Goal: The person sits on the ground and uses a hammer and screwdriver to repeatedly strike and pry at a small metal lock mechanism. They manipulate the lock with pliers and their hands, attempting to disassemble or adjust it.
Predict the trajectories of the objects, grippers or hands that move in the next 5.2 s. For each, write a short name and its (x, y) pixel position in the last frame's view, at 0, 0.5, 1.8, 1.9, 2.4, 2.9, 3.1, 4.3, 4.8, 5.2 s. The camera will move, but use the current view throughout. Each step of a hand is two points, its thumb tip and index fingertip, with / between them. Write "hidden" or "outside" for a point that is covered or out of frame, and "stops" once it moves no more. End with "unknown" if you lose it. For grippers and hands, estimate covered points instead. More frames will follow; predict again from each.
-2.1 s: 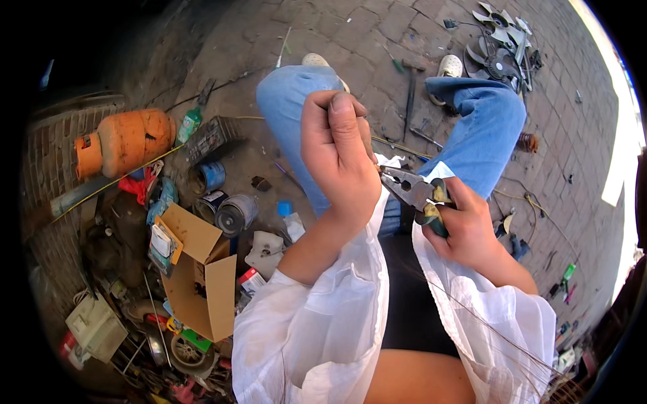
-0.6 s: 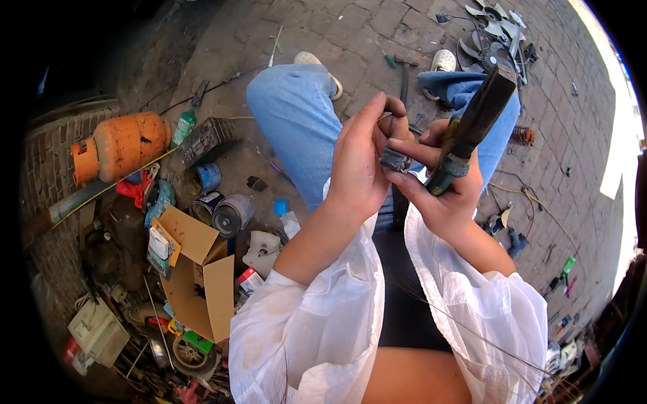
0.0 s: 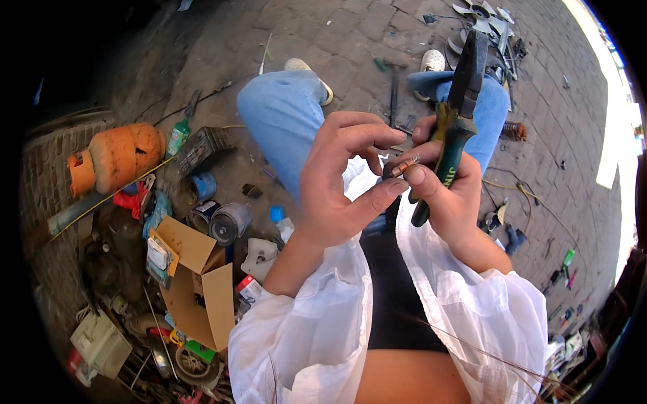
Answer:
green-handled pliers: (455, 123) (445, 125) (423, 108) (421, 108) (404, 88) (406, 60) (381, 62) (352, 110) stops
small metal lock mechanism: (400, 167) (396, 166) (380, 129) (381, 126) (371, 78) (371, 22) (348, 4) (322, 51) (323, 51) (318, 30)
green-handled screwdriver: (379, 63) (379, 63) (379, 63) (379, 63) (379, 63) (379, 63) (379, 63) (378, 67) (369, 88) (369, 88)
left hand: (401, 176)/(389, 135) (387, 178)/(378, 142) (363, 160)/(341, 115) (366, 158)/(339, 109) (364, 121)/(352, 81) (362, 81)/(352, 43) (331, 54)/(321, 28) (320, 66)/(319, 57) (324, 63)/(322, 58) (320, 39)/(319, 38)
right hand: (397, 181)/(400, 157) (402, 179)/(397, 172) (382, 158)/(382, 144) (382, 155)/(382, 142) (376, 121)/(374, 113) (369, 81)/(369, 67) (362, 80)/(365, 75) (379, 72)/(384, 67) (377, 82)/(388, 76) (397, 107)/(406, 107)

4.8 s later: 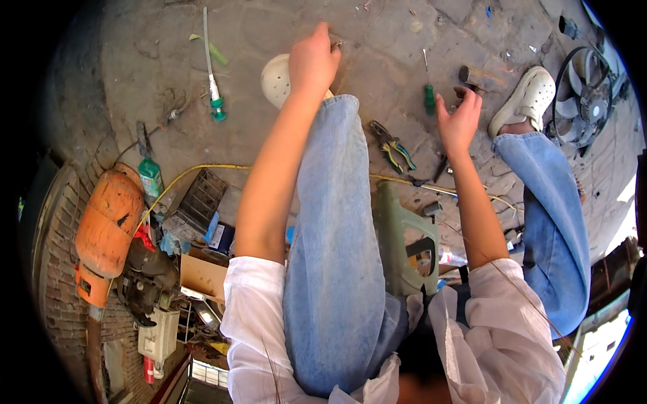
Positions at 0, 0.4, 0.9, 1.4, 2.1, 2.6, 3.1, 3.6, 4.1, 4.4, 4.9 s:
small metal lock mechanism: (337, 45) outside (240, 34) (232, 37) (232, 37) (232, 33) (232, 29) (232, 26) (256, 30) (259, 27) (254, 37)
rusty hammer: (472, 93) (471, 107) (474, 103) (352, 38) (292, 14) (267, 25) (269, 24) (340, 21) (364, 50) (363, 50) (319, 40)
left hand: (336, 48)/(330, 34) outside (253, 34)/(250, 29) (243, 50)/(246, 50) (291, 97)/(292, 107) (289, 96)/(290, 103) (292, 95)/(294, 103) (253, 25)/(241, 21) (263, 28)/(255, 27) (269, 27)/(257, 22) (258, 68)/(247, 66)
right hand: (439, 96)/(460, 90) (457, 126)/(469, 127) (473, 106)/(469, 121) (370, 54)/(387, 80) (313, 31)/(330, 58) (284, 29)/(309, 52) (276, 26)/(313, 38) (366, 33)/(371, 79) (384, 67)/(389, 102) (381, 64)/(389, 97) (339, 57)/(358, 87)

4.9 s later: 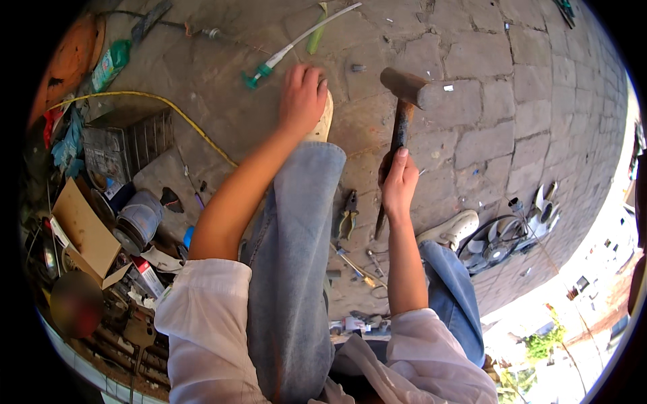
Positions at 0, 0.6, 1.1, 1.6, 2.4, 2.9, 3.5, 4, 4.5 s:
small metal lock mechanism: (358, 68) (358, 68) (358, 68) (358, 68) (358, 68) (358, 68) (368, 77) (418, 160) (430, 176)
rusty hammer: (401, 123) (406, 104) (382, 96) (373, 99) (447, 67) (394, 108) (358, 189) stops
left hand: (325, 83)/(322, 73) (311, 97)/(305, 89) (310, 96)/(302, 87) (310, 95)/(302, 85) (308, 93)/(300, 84) (315, 91)/(308, 83) (375, 84)/(370, 74) (398, 163)/(422, 147) (405, 183)/(433, 160)
right hand: (405, 147)/(388, 169) (414, 124)/(393, 152) (384, 111)/(374, 136) (374, 109)/(374, 135) (450, 100)/(422, 127) (402, 126)/(377, 152) (382, 187)/(389, 184) (406, 167)/(435, 163) (408, 182)/(443, 180)

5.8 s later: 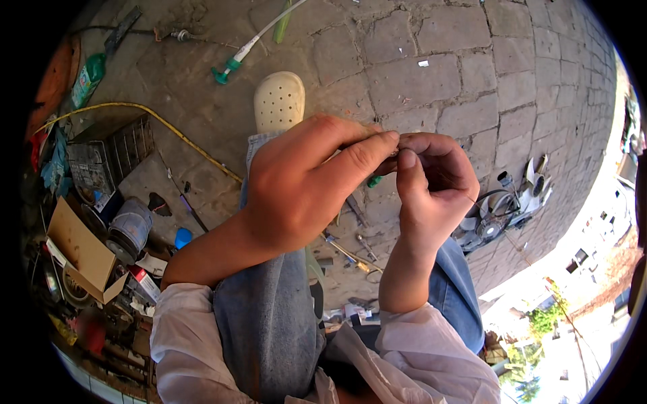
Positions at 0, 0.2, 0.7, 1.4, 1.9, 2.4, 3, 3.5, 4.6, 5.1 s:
small metal lock mechanism: (394, 151) (389, 152) (387, 143) (334, 96) (319, 109) (319, 103) (321, 105) (324, 106) (334, 73) (334, 73)
green-handled screwdriver: (375, 181) (375, 181) (375, 181) (375, 181) (375, 181) (375, 164) (332, 129) (331, 125) (343, 106) (346, 123)
left hand: (373, 162)/(388, 134) (368, 158)/(383, 133) (366, 150)/(371, 120) (334, 107)/(335, 90) (316, 115)/(319, 105) (315, 106)/(316, 93) (318, 105)/(317, 96) (315, 128)/(322, 112) unknown
right hand: (392, 153)/(406, 141) (390, 148)/(405, 138) (393, 152)/(406, 132) (386, 164)/(385, 162) (360, 195)/(368, 197) (369, 166)/(371, 164) (331, 137)/(333, 131) (329, 137)/(332, 138) (338, 111)/(344, 103) (341, 127)/(345, 113)

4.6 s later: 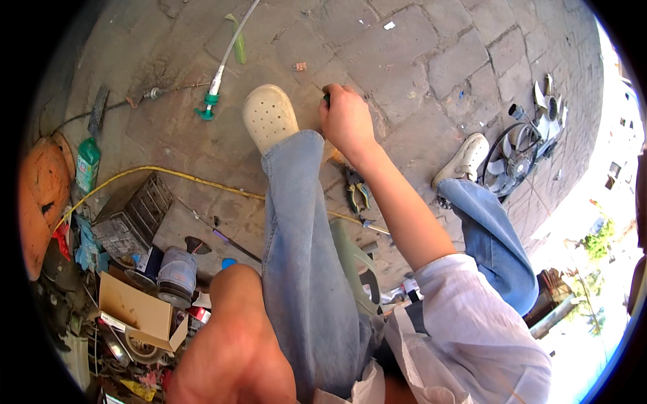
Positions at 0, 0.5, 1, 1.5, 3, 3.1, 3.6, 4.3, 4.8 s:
small metal lock mechanism: (300, 67) (300, 67) (300, 67) (300, 67) (300, 67) (300, 67) (300, 67) (300, 61) (292, 48)
green-handled screwdriver: (328, 97) (336, 112) (323, 119) (291, 100) (274, 65) (284, 69) (283, 78) (252, 64) (250, 56)
right hand: (325, 103)/(328, 93) (333, 118)/(332, 102) (317, 126)/(317, 106) (349, 148)/(356, 129) (354, 180)/(361, 170) (354, 181)/(360, 169) (354, 180)/(362, 168) (298, 63)/(296, 56) (331, 95)/(331, 87)

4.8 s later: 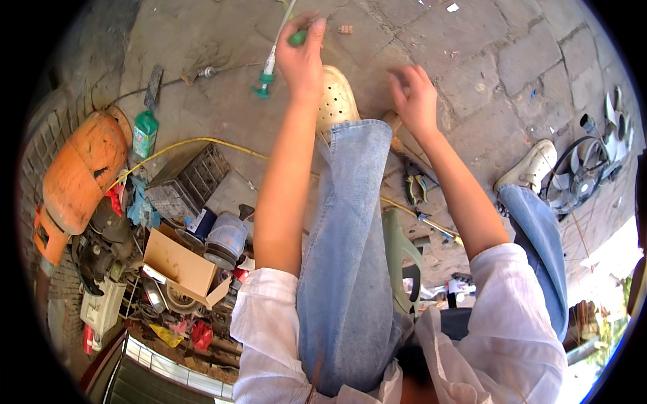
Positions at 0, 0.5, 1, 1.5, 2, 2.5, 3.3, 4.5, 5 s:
rusty hammer: (400, 147) (400, 147) (400, 147) (400, 147) (400, 147) (400, 147) (401, 146) (386, 78) (426, 111)
green-handled screwdriver: (299, 37) (306, 30) (308, 27) (310, 26) (309, 26) (308, 26) (318, 25) (352, 24) (376, 32)
left hand: (320, 23)/(314, 17) (316, 10)/(316, 14) (320, 7)/(324, 9) (324, 6)/(329, 8) (322, 6)/(325, 10) (320, 6)/(320, 10) (336, 9)/(334, 9) (367, 24)/(360, 14) (382, 34)/(375, 26)
right hand: (393, 79)/(392, 71) (416, 162)/(423, 154) (409, 165)/(418, 154) (409, 166)/(417, 154) (408, 165)/(418, 154) (408, 165)/(417, 154) (408, 165)/(418, 155) (402, 123)/(406, 130) (448, 154)/(431, 143)

